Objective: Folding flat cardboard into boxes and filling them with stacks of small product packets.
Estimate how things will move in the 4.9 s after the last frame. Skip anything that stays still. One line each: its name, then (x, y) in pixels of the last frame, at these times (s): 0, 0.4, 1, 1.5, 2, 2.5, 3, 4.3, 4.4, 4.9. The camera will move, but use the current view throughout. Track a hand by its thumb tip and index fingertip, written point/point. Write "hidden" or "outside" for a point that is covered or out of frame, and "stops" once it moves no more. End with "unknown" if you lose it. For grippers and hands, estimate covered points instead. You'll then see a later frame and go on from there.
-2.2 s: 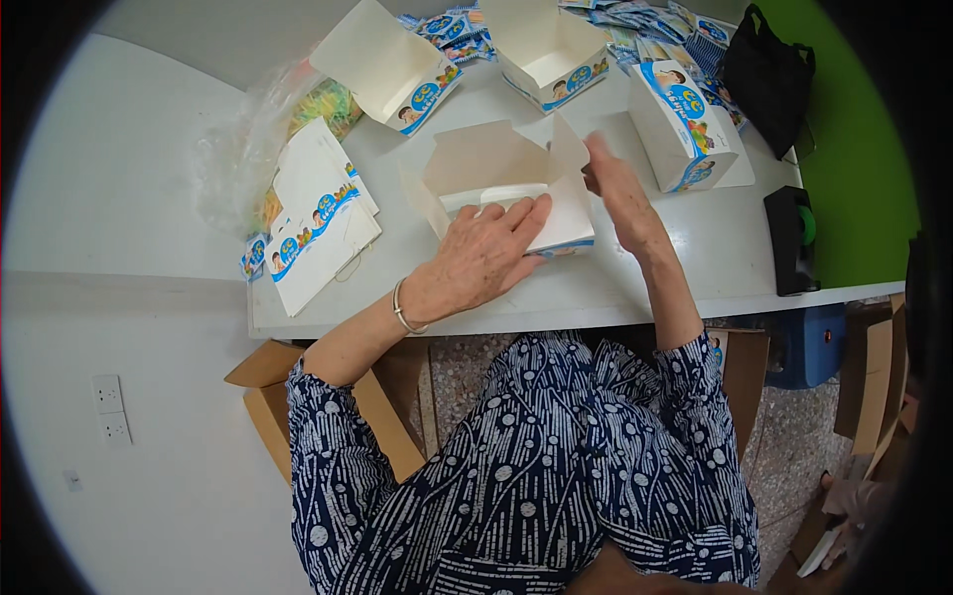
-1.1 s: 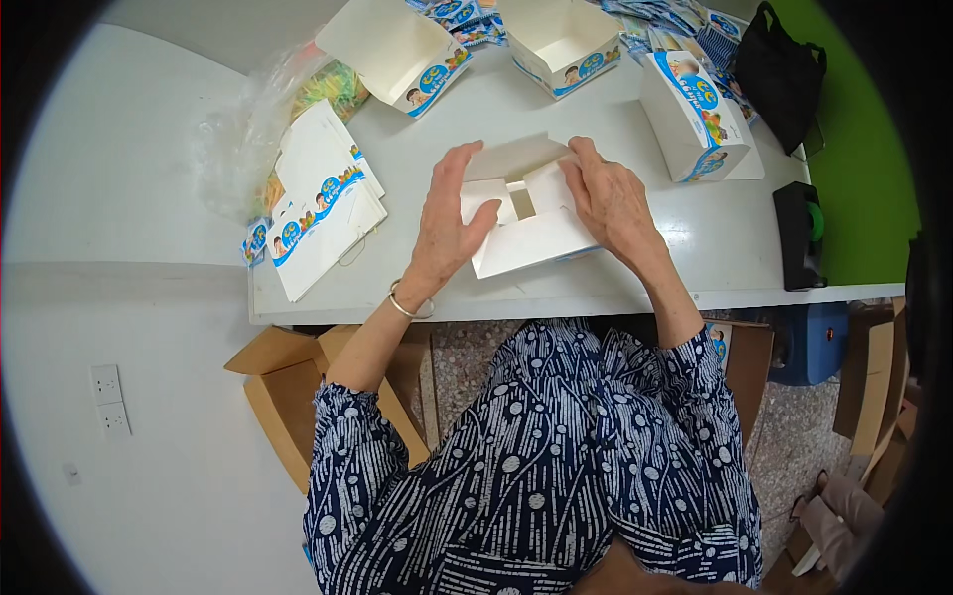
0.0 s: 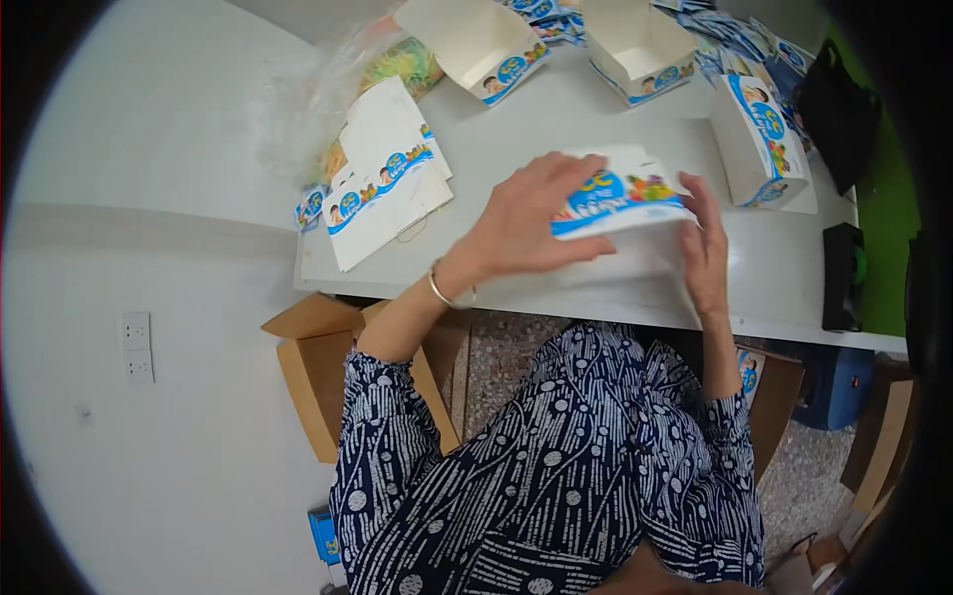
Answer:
white and blue printed display box: (622, 216) (603, 176) (595, 168) (593, 170) (631, 185) (687, 147) (695, 147) stops
stack of flat cardboard box blanks: (386, 174) (386, 174) (357, 184) (309, 192) (353, 245) stops
stack of blue candy packets: hidden hidden hidden (404, 153) (404, 153) (404, 153) (466, 136) (525, 173) (571, 202) (572, 214)
left hand: (601, 247)/(605, 180) (468, 159)/(427, 128) (412, 154)/(392, 140) (309, 240)/(303, 213) (349, 297)/(349, 272) (386, 167)/(365, 171) (490, 141)/(450, 122) (519, 179)/(508, 157) (560, 209)/(553, 183) (563, 235)/(562, 191)
right hand: (675, 215)/(679, 179) (636, 249)/(684, 180) (631, 205)/(674, 156) (635, 196)/(653, 168) (695, 171)/(693, 188) (742, 167)/(740, 178) (754, 210)/(773, 199) (580, 220)/(589, 172) (575, 222)/(576, 184) (571, 234)/(565, 221)

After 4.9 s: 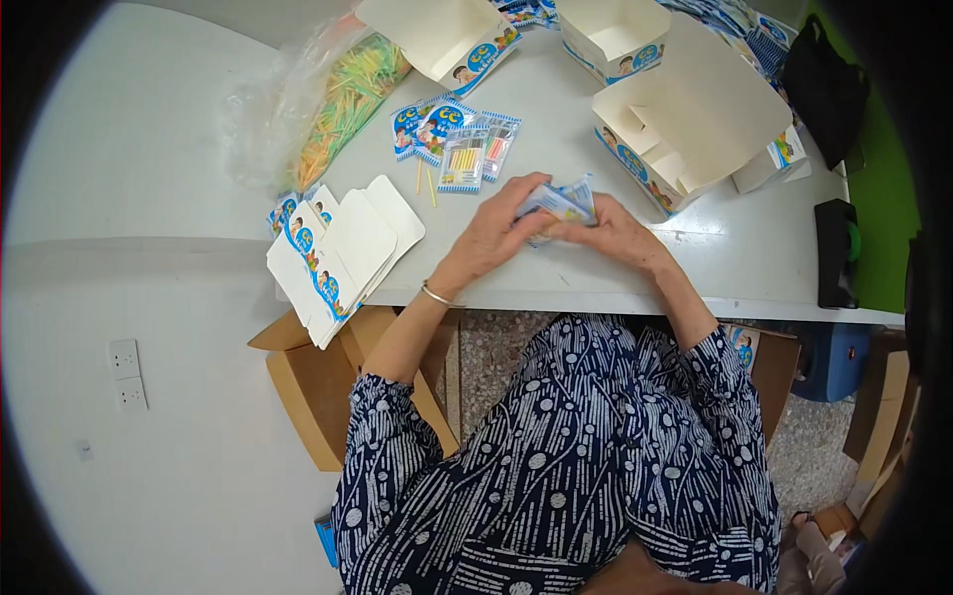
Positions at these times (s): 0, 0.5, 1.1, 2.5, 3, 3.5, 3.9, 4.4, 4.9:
stack of blue candy packets: (557, 205) (543, 230) (549, 212) (557, 220) (556, 227) (551, 227) (549, 226) (557, 229) (560, 231)
pair of blue candy packets: (432, 128) (432, 128) (432, 128) (432, 128) (442, 123) (446, 122) (517, 174) hidden hidden
pair of blue candy packets: (476, 152) (476, 152) (549, 198) hidden hidden hidden hidden hidden hidden
left hand: (548, 227)/(545, 181) (524, 189)/(504, 163) (525, 204)/(528, 176) (541, 213)/(548, 205) (447, 130)/(406, 108) (442, 122)/(411, 101) (498, 172)/(506, 154) (417, 136)/(416, 131) (343, 172)/(333, 178)
right hand: (557, 225)/(550, 211) (569, 230)/(567, 214) (578, 211)/(572, 197) (578, 233)/(579, 195) (581, 240)/(576, 213) (578, 242)/(566, 206) (569, 245)/(564, 196) (580, 249)/(570, 197) (586, 253)/(576, 202)

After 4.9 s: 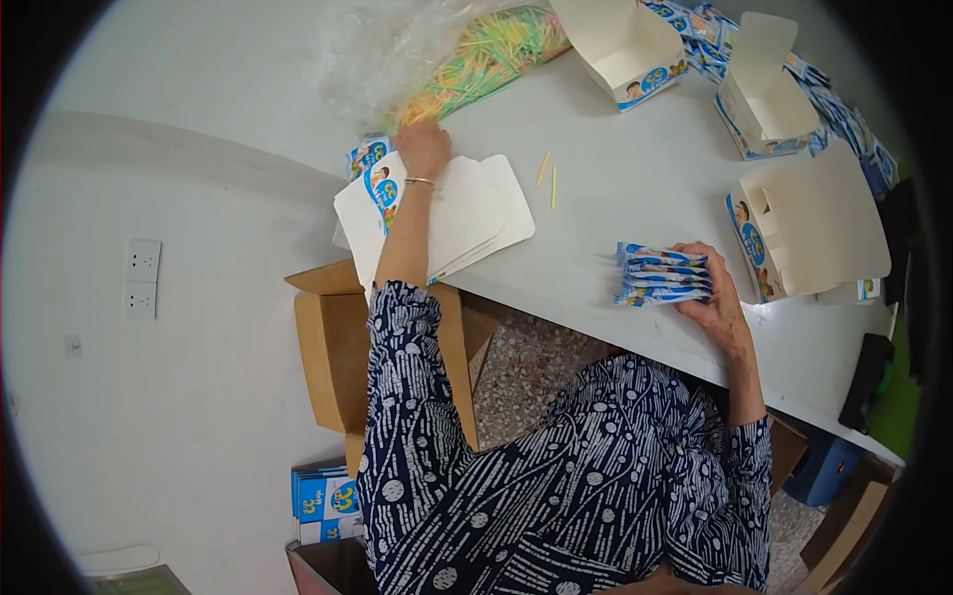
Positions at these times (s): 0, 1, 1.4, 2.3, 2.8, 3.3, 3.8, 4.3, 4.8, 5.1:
white and blue printed display box: (625, 52) (625, 52) (589, 33) (502, 74) stops
stack of blue candy packets: (663, 275) (656, 275) (646, 274) (634, 296) (638, 289) (655, 273) (667, 283) (659, 299) (661, 299) (666, 286)
pile of loose blue candy packets: (703, 37) (703, 37) (703, 37) (638, 29) (677, 67) (707, 162) stops
blue candy packet with clear back: hidden hidden hidden hidden hidden (637, 161) (630, 176) (588, 188) (619, 235) (665, 253)
blue candy packet with clear back: hidden hidden hidden hidden hidden (606, 224) (606, 224) (606, 224) (607, 249) hidden
left hand: (445, 132)/(431, 135) (541, 84)/(532, 68) (594, 92)/(601, 74) outside (660, 56)/(622, 35) (649, 156)/(628, 108) (610, 182)/(603, 154) (574, 196)/(573, 180) (602, 238)/(596, 221) (653, 263)/(656, 246)
right hand: (678, 305)/(685, 253) (671, 304)/(679, 252) (661, 301)/(669, 253) (645, 322)/(657, 268) (647, 314)/(658, 265) (668, 300)/(677, 254) (682, 307)/(689, 260) (677, 324)/(678, 276) (674, 324)/(680, 270) (671, 321)/(694, 249)

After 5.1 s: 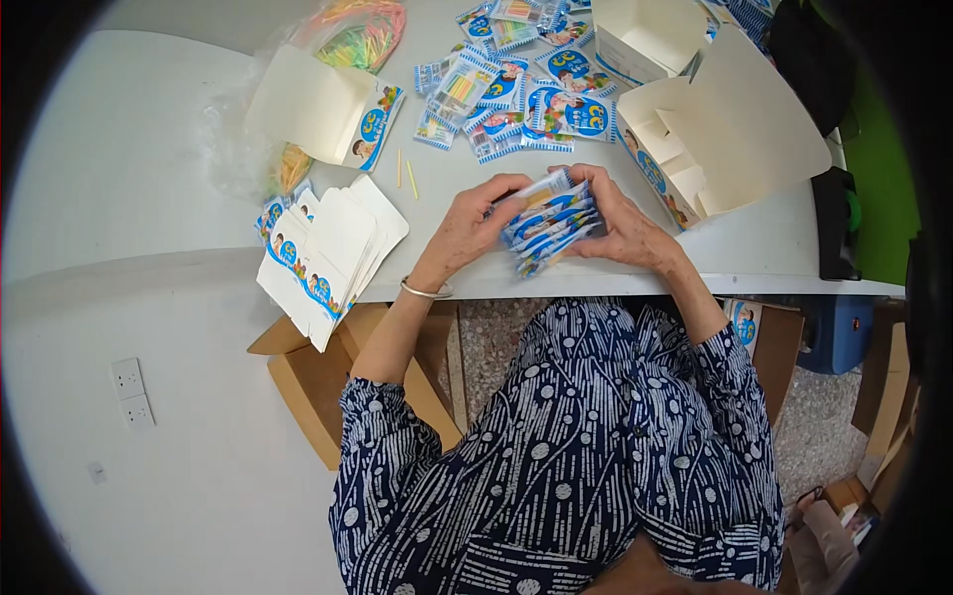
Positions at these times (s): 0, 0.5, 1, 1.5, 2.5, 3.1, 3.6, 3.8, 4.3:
small bunch of clear-backed candy packets: (460, 88) (460, 88) (466, 78) (453, 91) (453, 91) (452, 82) (436, 93) (425, 118) (426, 88)
left hand: (523, 208)/(524, 190) (500, 136)/(489, 109) (459, 107)/(453, 95) (538, 208)/(541, 198) (566, 129)/(546, 79) (449, 64)/(438, 66) (443, 84)/(432, 81) (431, 101)/(427, 102) (429, 69)/(420, 71)
right hand: (573, 254)/(566, 176) (580, 262)/(566, 189) (575, 257)/(563, 192) (573, 261)/(572, 175) (579, 260)/(571, 200) stops

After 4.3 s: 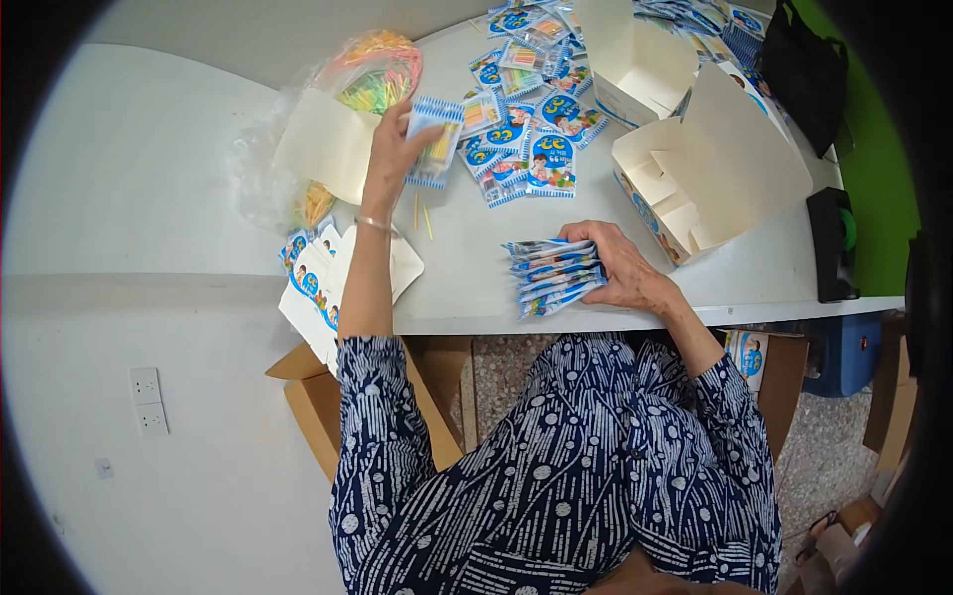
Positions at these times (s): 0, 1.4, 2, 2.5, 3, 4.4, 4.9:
stack of blue candy packets: (555, 275) (550, 277) (549, 271) (548, 265) (549, 260) (564, 254) (561, 247)
small bunch of clear-backed candy packets: (433, 138) (441, 135) (467, 171) (525, 225) hidden hidden hidden
left hand: (435, 121)/(427, 121) (449, 129)/(449, 106) (475, 163)/(471, 135) (524, 217)/(529, 187) (528, 268)/(512, 206) (543, 294)/(547, 207) (541, 289)/(542, 201)
right hand: (579, 300)/(570, 243) (574, 299)/(565, 244) (575, 294)/(563, 234) (570, 302)/(572, 217) (570, 302)/(578, 211) (578, 306)/(594, 203) (772, 240)/(803, 219)

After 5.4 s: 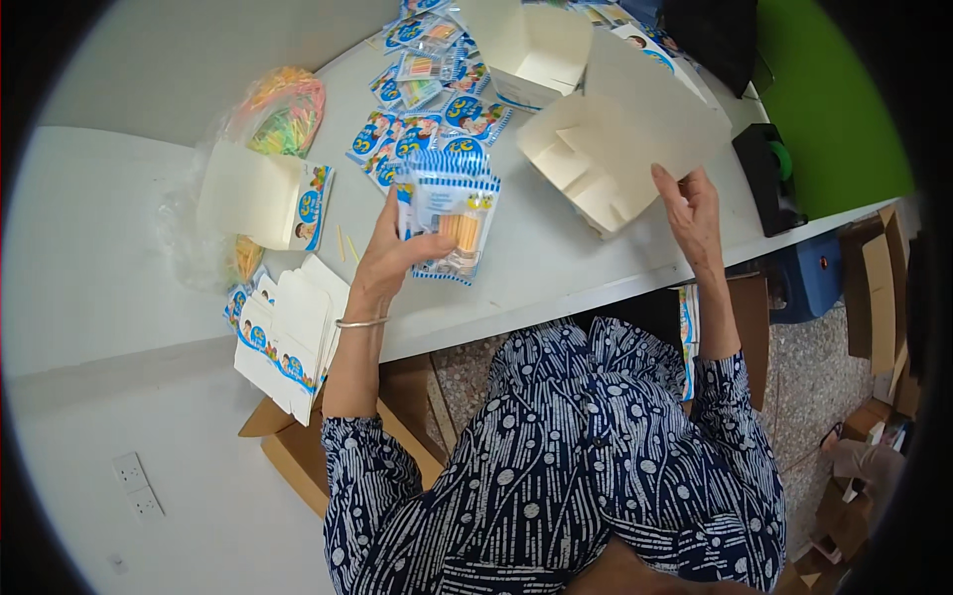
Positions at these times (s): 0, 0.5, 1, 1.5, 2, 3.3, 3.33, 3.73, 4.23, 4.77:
white and blue printed display box: (610, 146) (600, 164) (590, 161) (590, 163) (584, 165) (661, 76) (660, 78) (609, 180) (608, 203) (593, 200)
stack of blue candy packets: (450, 220) (581, 154) (588, 177) (589, 184) (572, 180) hidden hidden (608, 194) (610, 219) (582, 216)
left hand: (459, 244)/(434, 174) (579, 200)/(536, 112) (598, 215)/(568, 126) (598, 208)/(579, 137) (581, 217)/(578, 162) outside/(561, 3) outside (540, 179)/(528, 175) (609, 276)/(574, 195) (621, 285)/(624, 209)
right hand: (656, 166)/(657, 158) (645, 181)/(643, 168) (644, 177)/(642, 168) (645, 175)/(645, 173) (639, 176)/(636, 164) (750, 70)/(723, 58) (747, 69)/(720, 58) (679, 152)/(652, 143) (711, 197)/(687, 167) (608, 290)/(642, 207)

